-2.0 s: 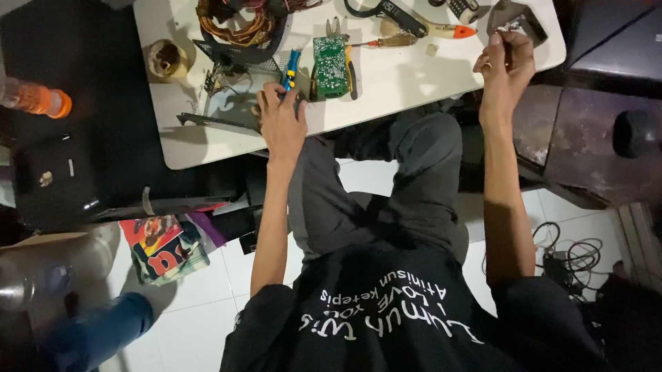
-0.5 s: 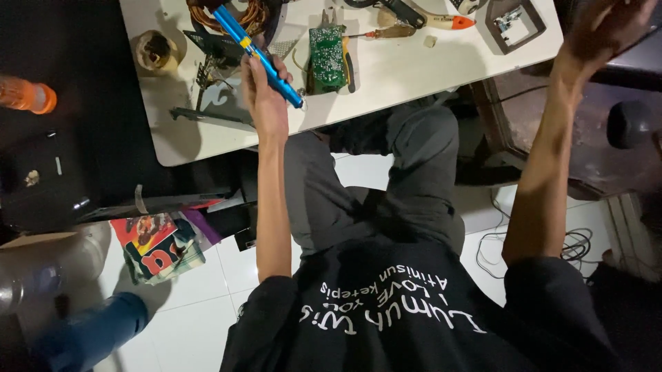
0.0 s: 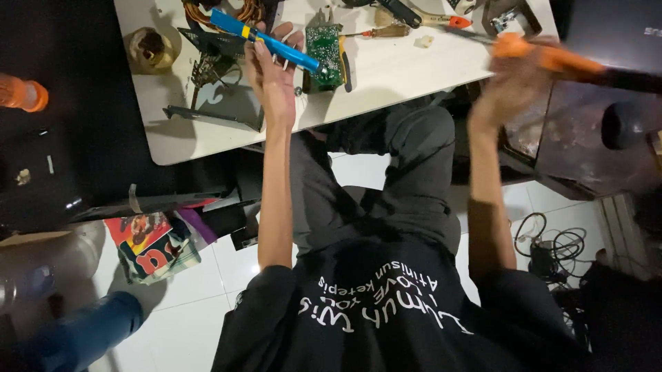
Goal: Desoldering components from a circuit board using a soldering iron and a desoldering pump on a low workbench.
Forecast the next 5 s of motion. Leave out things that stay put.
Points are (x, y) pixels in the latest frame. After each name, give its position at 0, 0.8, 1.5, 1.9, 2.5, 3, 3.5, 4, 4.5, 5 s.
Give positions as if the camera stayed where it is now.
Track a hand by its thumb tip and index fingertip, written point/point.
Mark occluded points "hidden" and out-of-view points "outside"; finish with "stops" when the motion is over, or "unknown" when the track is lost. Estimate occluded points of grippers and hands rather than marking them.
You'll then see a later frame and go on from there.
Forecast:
orange soldering iron: (525, 52) (413, 39) (405, 38) stops
left hand: (261, 49)/(263, 25) (268, 55)/(261, 35) (268, 60)/(252, 37) (271, 57)/(254, 33) (268, 61)/(254, 42) stops
right hand: (533, 61)/(543, 38) (425, 35)/(418, 30) (417, 32)/(409, 31) stops

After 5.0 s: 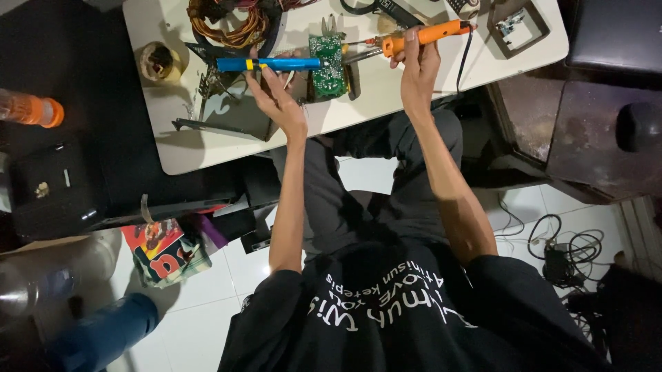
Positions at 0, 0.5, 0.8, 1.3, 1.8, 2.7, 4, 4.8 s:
blue desoldering pump: (270, 64) (270, 64) (270, 64) (264, 67) (267, 65) (268, 67) (274, 65) (298, 69)
left hand: (269, 73)/(252, 52) (269, 72)/(251, 49) (269, 72)/(251, 52) (264, 75)/(246, 52) (267, 74)/(251, 55) (268, 74)/(251, 51) (278, 72)/(259, 50) (307, 80)/(294, 63)

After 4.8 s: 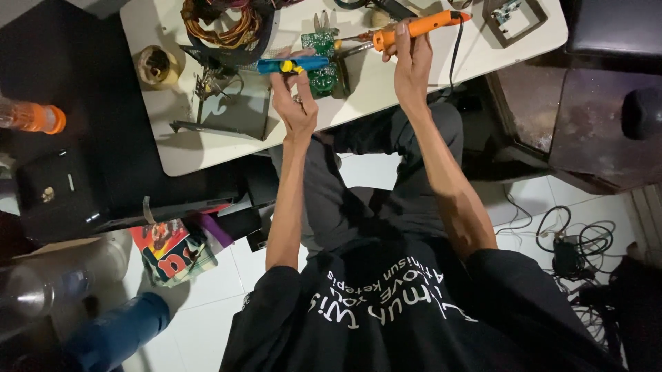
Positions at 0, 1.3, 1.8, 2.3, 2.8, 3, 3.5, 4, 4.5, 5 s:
blue desoldering pump: (294, 65) (295, 70) (297, 71) (299, 72) (271, 70) (260, 61) (258, 72) (253, 68) (255, 52) (259, 57)
orange soldering iron: (393, 36) (400, 28) (400, 26) (400, 25) (403, 23) (400, 26) (401, 26) (400, 23) stops
left hand: (303, 76)/(289, 59) (308, 85)/(301, 84) (310, 84)/(296, 78) (311, 83)/(303, 80) (266, 68)/(275, 47) (253, 62)/(255, 38) (210, 58)/(259, 93) (230, 57)/(249, 59) (240, 47)/(250, 26) (256, 59)/(246, 41)
right hand: (402, 31)/(395, 28) (417, 26)/(405, 23) (418, 25)/(404, 21) (418, 22)/(406, 21) (420, 22)/(408, 21) (418, 23)/(406, 21) (418, 23)/(406, 21) (418, 23)/(405, 18) (413, 24)/(401, 20) (411, 17)/(400, 21)

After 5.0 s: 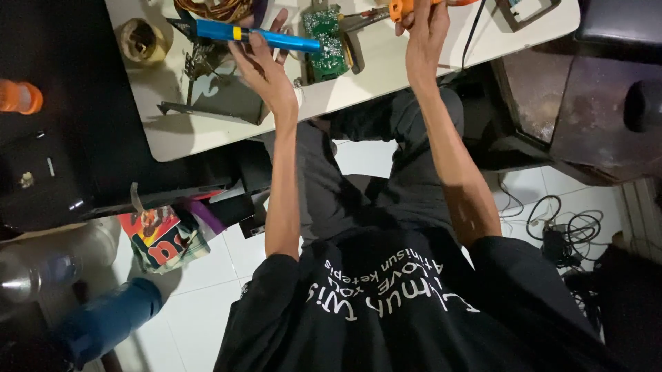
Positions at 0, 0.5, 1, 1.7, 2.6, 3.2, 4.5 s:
left hand: (257, 40)/(247, 19) (261, 51)/(251, 36) (266, 48)/(249, 28) (266, 48)/(247, 27) stops
right hand: outside/(410, 3) (421, 3)/(408, 4) (418, 5)/(406, 10) (418, 4)/(403, 9) (416, 7)/(402, 15) (417, 8)/(404, 6) (416, 6)/(403, 9)

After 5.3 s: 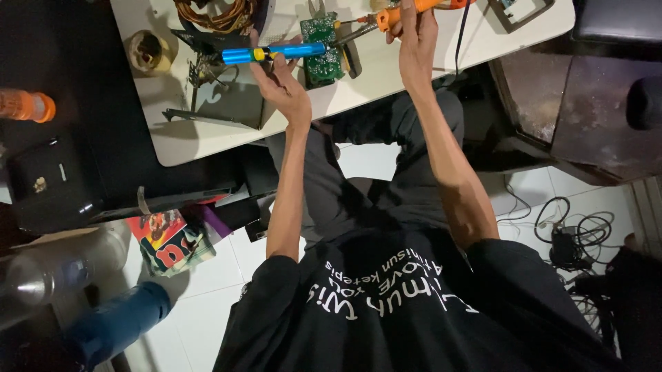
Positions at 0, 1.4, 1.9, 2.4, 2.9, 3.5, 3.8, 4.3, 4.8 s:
blue desoldering pump: (274, 53) (273, 51) (274, 47) (263, 55) (290, 62) (291, 59) (297, 59) (275, 67) (253, 63)
orange soldering iron: (393, 16) (393, 18) (393, 18) (398, 14) (395, 3) (372, 21) (374, 16) (430, 4) (446, 6)
left hand: (280, 56)/(252, 34) (281, 54)/(253, 32) (283, 51)/(260, 29) (266, 59)/(246, 38) (310, 67)/(300, 76) (312, 66)/(305, 66) (318, 66)/(309, 67) (270, 63)/(282, 46) (192, 64)/(257, 85)
right hand: (408, 8)/(396, 15) (407, 11)/(394, 14) (407, 10)/(395, 17) (415, 7)/(403, 7) (409, 19)/outside (378, 35)/(378, 19) (378, 31)/(381, 16) (408, 8)/outside (427, 3)/(415, 1)

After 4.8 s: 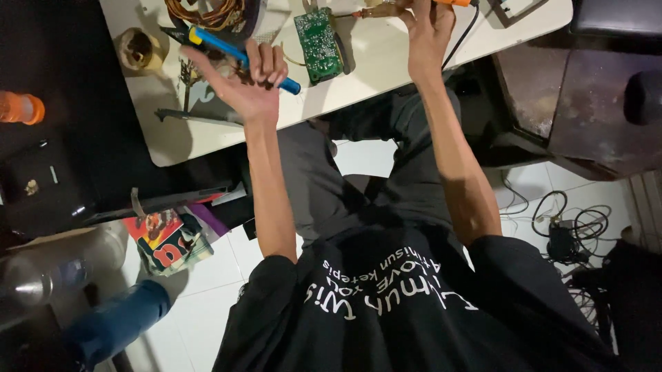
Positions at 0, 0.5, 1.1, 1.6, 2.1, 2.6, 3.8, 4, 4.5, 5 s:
blue desoldering pump: (246, 60) (247, 60) (247, 40) (245, 31) (255, 44) stops
orange soldering iron: (440, 1) (434, 1) (400, 3) (393, 4) (389, 7) stops
left hand: (184, 61)/(251, 83) (216, 46)/(246, 51) (233, 31)/(230, 12) (237, 40)/(230, 15) (257, 46)/(235, 28) (259, 48)/(234, 31) (256, 46)/(233, 28) stops
right hand: outside outside outside outside outside/(394, 4) outside/(393, 2) (402, 2)/outside (402, 1)/outside (400, 1)/outside (401, 2)/outside

